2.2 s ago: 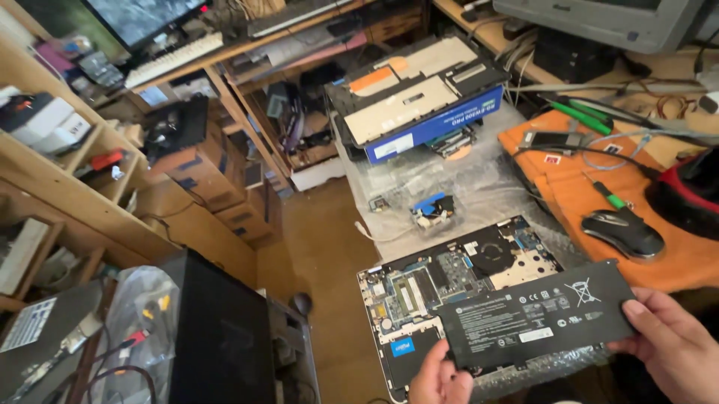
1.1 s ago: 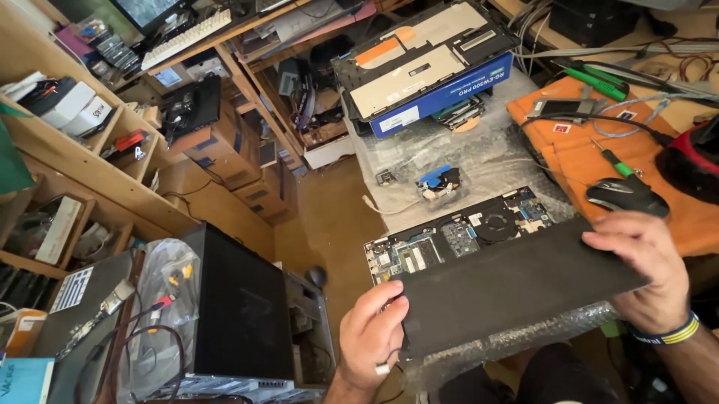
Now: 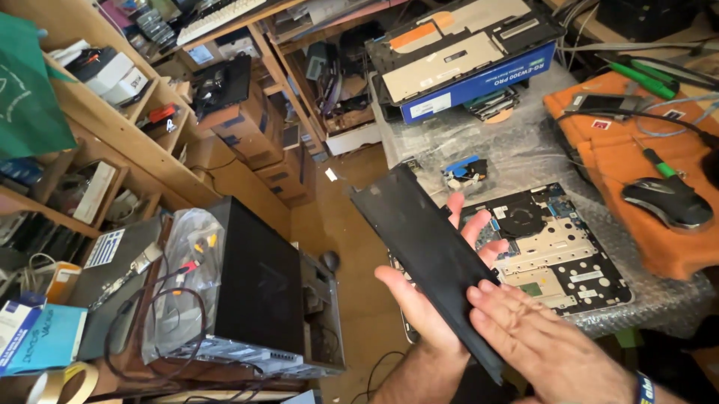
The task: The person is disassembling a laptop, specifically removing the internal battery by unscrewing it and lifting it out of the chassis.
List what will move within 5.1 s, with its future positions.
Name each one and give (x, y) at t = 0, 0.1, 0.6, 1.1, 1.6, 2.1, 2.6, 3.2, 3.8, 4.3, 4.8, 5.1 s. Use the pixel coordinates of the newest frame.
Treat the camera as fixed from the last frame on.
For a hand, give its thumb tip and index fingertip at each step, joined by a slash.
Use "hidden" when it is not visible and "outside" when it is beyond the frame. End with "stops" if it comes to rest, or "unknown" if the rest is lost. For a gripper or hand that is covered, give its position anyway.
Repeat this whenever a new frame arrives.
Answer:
flat black laptop battery: (429, 258) (430, 256) (428, 239) (434, 251) (457, 265) (505, 202) (499, 156) (487, 173) (461, 186) (466, 208) (461, 212) (455, 214)
left hand: (384, 274)/(442, 206) (392, 270)/(447, 207) (413, 276)/(478, 218) (396, 269)/(477, 215) (382, 235)/(470, 193) (401, 162)/(518, 149) (405, 120)/(511, 113) (463, 156)/(473, 145) (464, 209)/(466, 241) (486, 240)/(488, 208) (467, 233)/(477, 238) (462, 231)/(465, 212)
right hand: (494, 395)/(473, 316) outside/(466, 313) (474, 388)/(442, 256) (497, 349)/(453, 307) (550, 348)/(536, 321) (588, 259)/(617, 256) (569, 181)/(609, 182) (550, 267)/(576, 192) (543, 232)/(536, 222) (535, 219)/(532, 217) (536, 231)/(531, 220) (528, 236)/(516, 215)

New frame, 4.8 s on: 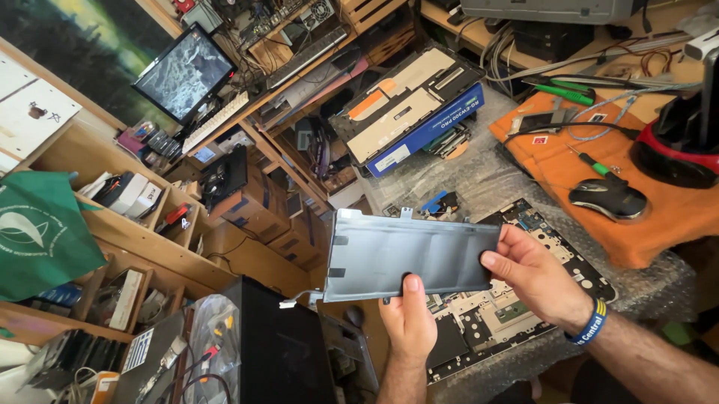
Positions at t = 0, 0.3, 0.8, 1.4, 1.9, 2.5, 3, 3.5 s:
flat black laptop battery: (411, 257) (408, 259) (410, 266) (438, 275) (447, 258) (441, 240) (448, 237) (419, 264)
left hand: (410, 277)/(425, 278) (410, 275)/(411, 257) (405, 279)/(404, 261) (377, 285)/(379, 270) (388, 285)/(380, 249) (406, 264)/(367, 241) (398, 264)/(393, 252) (399, 273)/(417, 267)
right hand: (484, 257)/(480, 248) (478, 264)/(468, 246) (480, 282)/(475, 265) (498, 276)/(499, 263) (518, 245)/(511, 237) (511, 223)/(505, 212) (510, 227)/(507, 210) (462, 295)/(427, 235)

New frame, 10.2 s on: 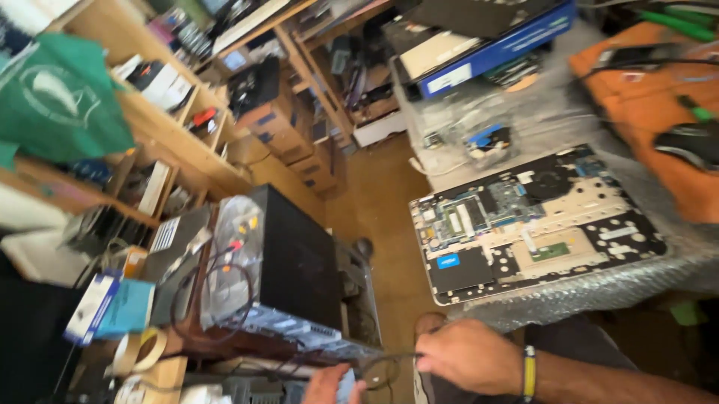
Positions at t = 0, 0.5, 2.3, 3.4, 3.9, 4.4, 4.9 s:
silver laptop with exposed internals: (528, 224) (528, 224) (518, 245) (539, 227) (545, 219) (547, 213) (523, 192)
black power cable with angled plug: (388, 357) (375, 384) hidden (404, 294) stops
left hand: (362, 383)/(347, 363) (366, 330)/(391, 342) (404, 317)/(432, 321) (444, 304)/(444, 299) (444, 308)/(439, 294) stops
right hand: (417, 367)/(434, 358) (524, 306)/(510, 278) (658, 232)/(663, 262) (551, 275)/(542, 279) (548, 261)/(546, 258) (516, 178)/(525, 161) (483, 110)/(497, 97)

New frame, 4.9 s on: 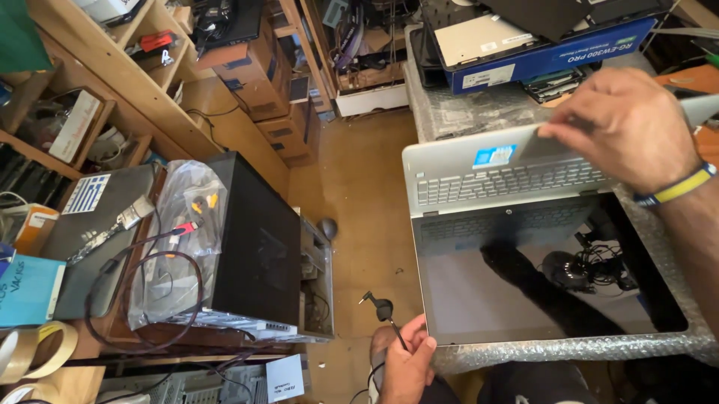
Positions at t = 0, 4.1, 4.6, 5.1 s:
black power cable with angled plug: (384, 310) (335, 272) (335, 268) (337, 281)
left hand: (433, 338)/(428, 315) (393, 206)/(392, 205) stops

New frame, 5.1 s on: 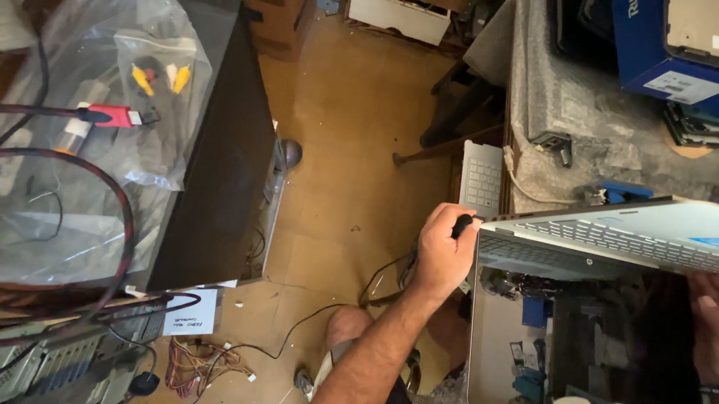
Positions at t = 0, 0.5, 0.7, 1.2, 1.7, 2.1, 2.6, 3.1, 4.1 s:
silver laptop with exposed internals: (601, 283) (602, 277) (601, 282) (599, 285) (600, 288) (602, 288) (600, 286) (601, 286) (621, 297)
left hand: (472, 219)/(473, 217) (417, 281)/(411, 273) (426, 305)/(418, 311) (427, 300)/(418, 305) (440, 290)/(438, 273) (481, 298)/(468, 248) (488, 312)/(477, 252) (489, 311)/(480, 253) (544, 333)/(514, 257)
right hand: (703, 297)/(695, 255) (707, 292)/(706, 261) (702, 284)/(711, 270) (697, 290)/(712, 270) (697, 290)/(710, 269) (698, 291)/(709, 271) (697, 292)/(705, 274) (697, 290)/(702, 268) (694, 285)/(708, 268)

